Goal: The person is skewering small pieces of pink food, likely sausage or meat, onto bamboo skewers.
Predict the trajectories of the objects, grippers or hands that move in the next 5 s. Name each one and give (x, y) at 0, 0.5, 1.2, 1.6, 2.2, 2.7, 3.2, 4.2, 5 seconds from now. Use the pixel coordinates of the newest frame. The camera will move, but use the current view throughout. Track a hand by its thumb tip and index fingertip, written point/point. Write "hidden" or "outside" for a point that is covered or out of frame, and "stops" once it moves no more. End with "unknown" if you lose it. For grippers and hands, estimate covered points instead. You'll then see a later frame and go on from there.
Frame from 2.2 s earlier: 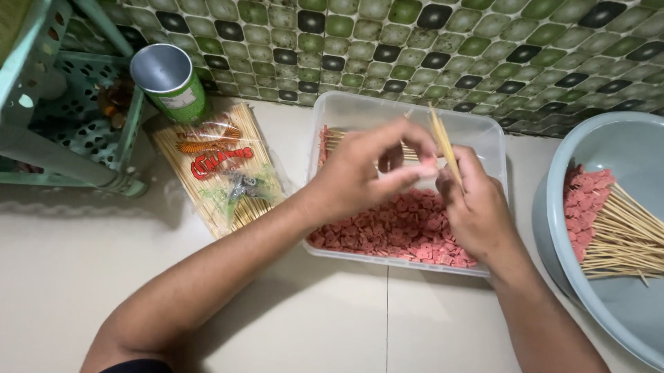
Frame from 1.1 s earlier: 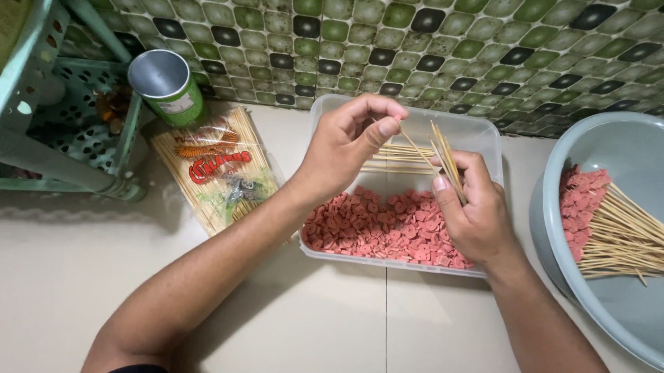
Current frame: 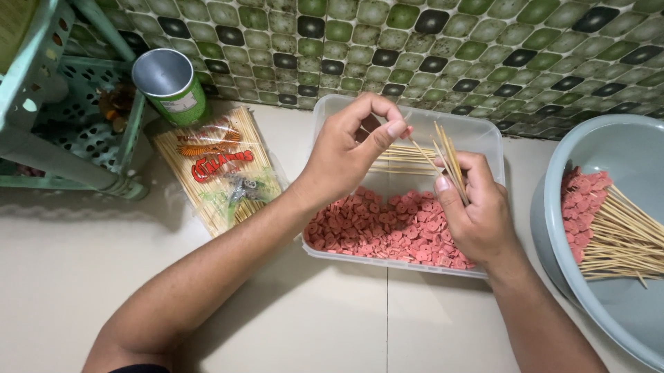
bunch of bare bamboo skewers: (451, 164) (456, 157) (438, 152) (430, 154) (419, 160) (415, 163) (411, 162) (363, 141) (367, 134)
single bamboo skewer: (426, 156) (425, 150) (412, 155) (404, 160) (394, 171) (389, 171) (384, 173) (353, 158) (354, 152)
pink sausage slice: (408, 132) (402, 123) (386, 130) (374, 141) (364, 153) (359, 157) (353, 160) hidden hidden
left hand: (404, 121)/(404, 125) (379, 105)/(381, 109) (422, 264)/(412, 255) (421, 263)/(407, 259) (422, 262)/(398, 262) stops
right hand: (445, 178)/(438, 161) (449, 171)/(438, 166) (440, 176)/(426, 170) (434, 178)/(418, 170) (427, 185)/(413, 184) (421, 187)/(410, 186) (417, 187)/(411, 190) (377, 158)/(379, 164) (380, 152)/(386, 157)

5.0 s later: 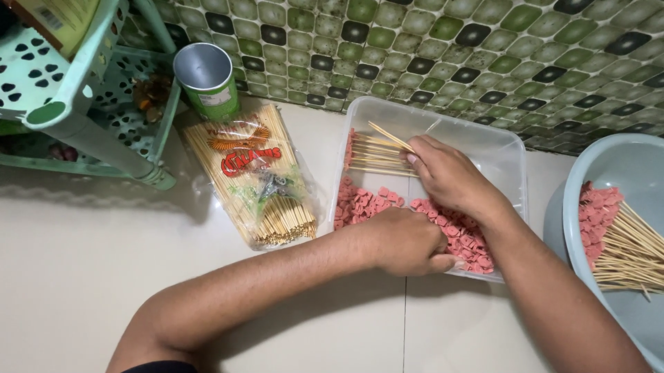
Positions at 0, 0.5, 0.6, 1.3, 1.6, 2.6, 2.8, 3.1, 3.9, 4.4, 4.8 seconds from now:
bunch of bare bamboo skewers: (397, 141) (462, 133) (457, 149) (429, 183) (430, 181) (458, 165) (478, 154) (482, 166) (480, 166) (478, 167) (487, 160)
single bamboo skewer: hidden hidden hidden hidden hidden hidden (463, 148) (456, 153) (456, 158) (457, 161) (454, 166)
pink sausage slice: hidden hidden hidden hidden hidden (454, 189) (453, 140) (439, 125) (443, 134) (444, 137) (438, 139)
left hand: (449, 262)/(423, 265) (452, 259)/(423, 261) (448, 255)/(427, 258) (404, 225)/(410, 225) (406, 238)/(417, 229) (446, 200)/(447, 195) (445, 148)/(445, 136) (435, 126)/(430, 119) (444, 143)/(439, 124) (433, 131)/(438, 124) (430, 130)/(436, 134)
right hand: (410, 159)/(415, 163) (466, 159)/(450, 156) (462, 178)/(447, 178) (446, 205)/(430, 197) (452, 204)/(432, 194) (463, 188)/(448, 179) (479, 177)/(461, 166) (473, 181)/(462, 163) (471, 180)/(468, 165) (469, 181)/(467, 167) (481, 172)/(463, 177)

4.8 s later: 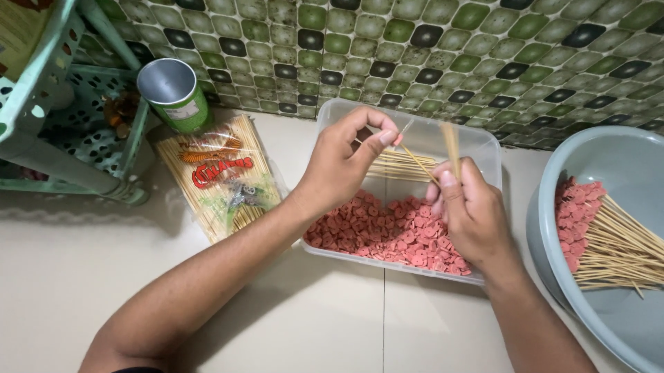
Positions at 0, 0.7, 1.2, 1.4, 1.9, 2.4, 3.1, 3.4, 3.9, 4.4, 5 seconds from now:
bunch of bare bamboo skewers: (453, 157) (444, 171) (448, 168) (453, 162) (437, 164) (379, 135) (365, 138) (366, 136) (360, 141) (365, 136) (369, 133)
single bamboo skewer: (421, 166) (411, 163) (412, 162) (411, 152) (401, 162) (361, 148) hidden hidden hidden hidden hidden
pink sausage slice: (397, 139) (388, 130) (388, 133) (391, 128) (377, 142) (325, 142) hidden hidden hidden hidden hidden
left hand: (388, 130)/(395, 133) (380, 120)/(387, 127) (363, 108)/(369, 112) (417, 186)/(417, 189) (422, 278)/(410, 263) (414, 280)/(407, 268) (412, 277)/(405, 266) (410, 277)/(405, 268) stops
right hand: (447, 171)/(431, 176) (420, 187)/(429, 182) (423, 182)/(428, 182) (431, 181)/(431, 178) (416, 184)/(417, 178) (394, 159)/(387, 157) (375, 155)/(368, 152) (375, 153)/(369, 149) (374, 154)/(370, 157) (374, 159)/(368, 156) (372, 160)/(369, 153)

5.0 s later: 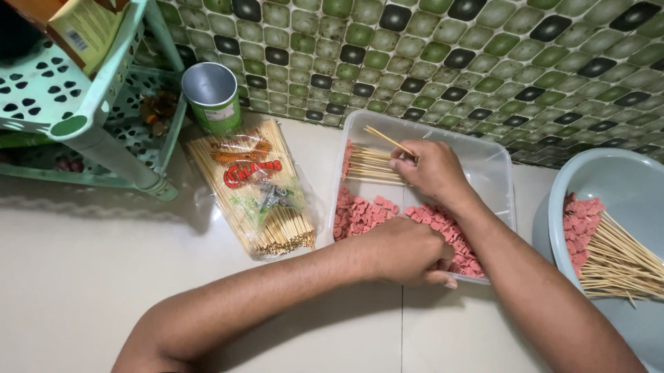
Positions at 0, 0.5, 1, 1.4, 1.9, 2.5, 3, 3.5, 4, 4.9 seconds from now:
bunch of bare bamboo skewers: (395, 144) (390, 146) (387, 148) (386, 148) (383, 151) (404, 132) (438, 181) (433, 194) (438, 191) (437, 192)
left hand: (441, 281)/(432, 274) (441, 281)/(431, 273) (440, 280)/(432, 273) (440, 279)/(432, 272) (440, 279)/(432, 272) (444, 277)/(433, 272) (425, 230)/(415, 229) (390, 228)/(408, 227) (405, 249)/(414, 243) (393, 245)/(401, 235)
right hand: (397, 169)/(395, 162) (396, 167)/(393, 163) (395, 167)/(395, 165) (395, 165)/(394, 165) (395, 164)/(390, 164) (403, 153)/(400, 133) (448, 202)/(430, 189) (449, 216)/(430, 200) (452, 213)/(433, 196) (452, 212)/(433, 195)

